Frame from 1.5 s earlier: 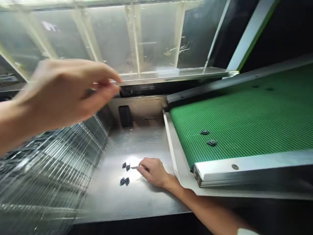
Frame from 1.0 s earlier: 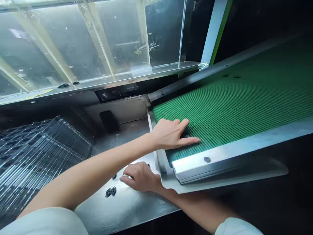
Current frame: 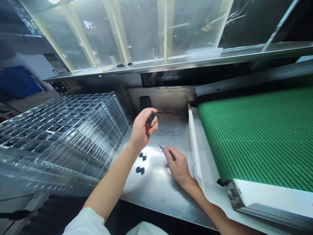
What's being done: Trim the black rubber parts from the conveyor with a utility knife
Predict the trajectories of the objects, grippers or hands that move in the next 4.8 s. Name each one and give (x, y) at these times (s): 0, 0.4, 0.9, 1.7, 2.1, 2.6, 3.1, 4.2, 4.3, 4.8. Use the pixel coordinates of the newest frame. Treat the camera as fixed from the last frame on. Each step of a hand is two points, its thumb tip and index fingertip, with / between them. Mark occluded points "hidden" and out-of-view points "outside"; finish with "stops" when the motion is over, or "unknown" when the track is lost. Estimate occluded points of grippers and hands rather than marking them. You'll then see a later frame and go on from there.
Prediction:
utility knife: (166, 151) (165, 152) (164, 150) (165, 149) (164, 149) (165, 148) (165, 149) (161, 158) (161, 158) (168, 159)
black rubber part: (153, 116) (153, 138) (161, 148) (162, 145) (161, 146) (161, 147) (162, 147) (156, 146) (157, 147) (154, 148)
black rubber part: (149, 121) (149, 142) (156, 153) hidden hidden hidden hidden (154, 154) (155, 155) (162, 153)
left hand: (154, 111)/(157, 112) (151, 135)/(153, 137) (158, 141)/(161, 144) (161, 144)/(163, 142) (159, 144)/(163, 143) (160, 145)/(163, 144) (160, 145)/(164, 144) (154, 141)/(154, 144) (155, 142)/(156, 145) (155, 144)/(155, 144)
right hand: (164, 151)/(163, 154) (164, 151)/(162, 154) (163, 151)/(161, 154) (165, 149)/(162, 154) (165, 150)/(164, 155) (165, 150)/(164, 155) (166, 149)/(164, 155) (157, 157)/(156, 153) (157, 157)/(155, 152) (160, 155)/(160, 152)

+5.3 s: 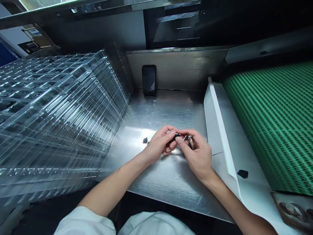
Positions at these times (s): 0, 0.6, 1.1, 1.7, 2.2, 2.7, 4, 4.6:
utility knife: (190, 142) (192, 142) (192, 141) (194, 142) (192, 143) (180, 137) (181, 137) (191, 139)
left hand: (178, 130)/(178, 134) (178, 132)/(181, 136) (180, 135)/(184, 135) (183, 138)/(185, 134) (181, 137)/(184, 134) (178, 134)/(179, 130) (177, 134)/(179, 130) (181, 137)/(183, 133)
right hand: (178, 139)/(177, 133) (180, 138)/(182, 133) (181, 137)/(179, 135) (185, 137)/(184, 144) (184, 139)/(182, 142) (184, 138)/(179, 144) (182, 138)/(179, 144) (182, 137)/(181, 142)

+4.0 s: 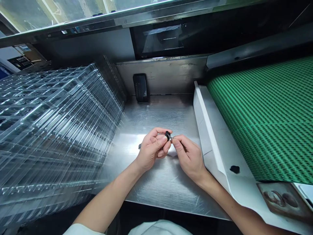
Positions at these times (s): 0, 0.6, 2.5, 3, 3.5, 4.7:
utility knife: (173, 139) (182, 140) hidden hidden (166, 159) (167, 159)
left hand: (168, 137)/(170, 133) (172, 139)/(175, 136) outside outside unknown

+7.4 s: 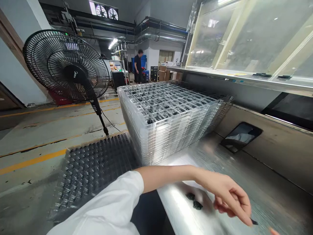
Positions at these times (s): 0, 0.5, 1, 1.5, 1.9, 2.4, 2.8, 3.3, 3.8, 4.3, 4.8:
black rubber part: hidden hidden (257, 225) outside outside outside outside outside outside outside outside
left hand: (242, 231)/(243, 216) outside outside outside (278, 234)/(267, 234) outside outside (272, 222)/(282, 231) (272, 223)/(284, 231) (271, 224)/(285, 234) (271, 224)/outside

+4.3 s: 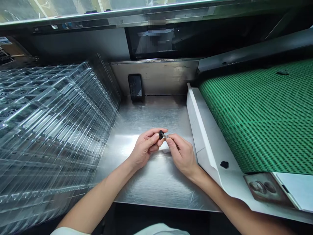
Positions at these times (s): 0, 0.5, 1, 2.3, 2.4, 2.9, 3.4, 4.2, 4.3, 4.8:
utility knife: (167, 138) (167, 138) (177, 142) (163, 150) (163, 149) (174, 145) (175, 142) (182, 139) (182, 139) (166, 138)
black rubber part: (161, 134) (162, 135) (166, 138) (156, 133) (157, 134) (157, 140) hidden hidden hidden hidden
black rubber part: hidden hidden hidden (153, 143) (154, 143) (164, 139) (165, 138) (167, 140) (167, 140) (161, 133)
left hand: (160, 135)/(167, 132) (160, 135)/(168, 132) (166, 138)/(172, 137) (155, 130)/(157, 132) (156, 131)/(158, 133) (158, 133)/(162, 133) (164, 134)/(167, 136) (165, 141)/(172, 136) (165, 142)/(172, 136) (160, 133)/(165, 129)
right hand: (167, 141)/(166, 144) (169, 140)/(166, 143) (168, 139)/(170, 147) (158, 147)/(155, 141) (158, 147)/(155, 141) (163, 142)/(165, 140) (163, 140)/(165, 142) (169, 138)/(170, 143) (169, 138)/(169, 143) (169, 140)/(163, 142)

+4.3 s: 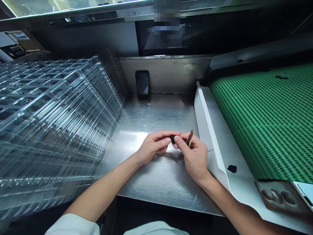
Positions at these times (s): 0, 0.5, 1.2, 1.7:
utility knife: (189, 138) (172, 137) stops
black rubber part: (173, 139) (167, 131) stops
left hand: (172, 140)/(178, 135) (166, 131)/(172, 128) stops
right hand: (175, 137)/(175, 142) (175, 138)/(169, 140) (174, 138)/(170, 143) (174, 138)/(171, 144)

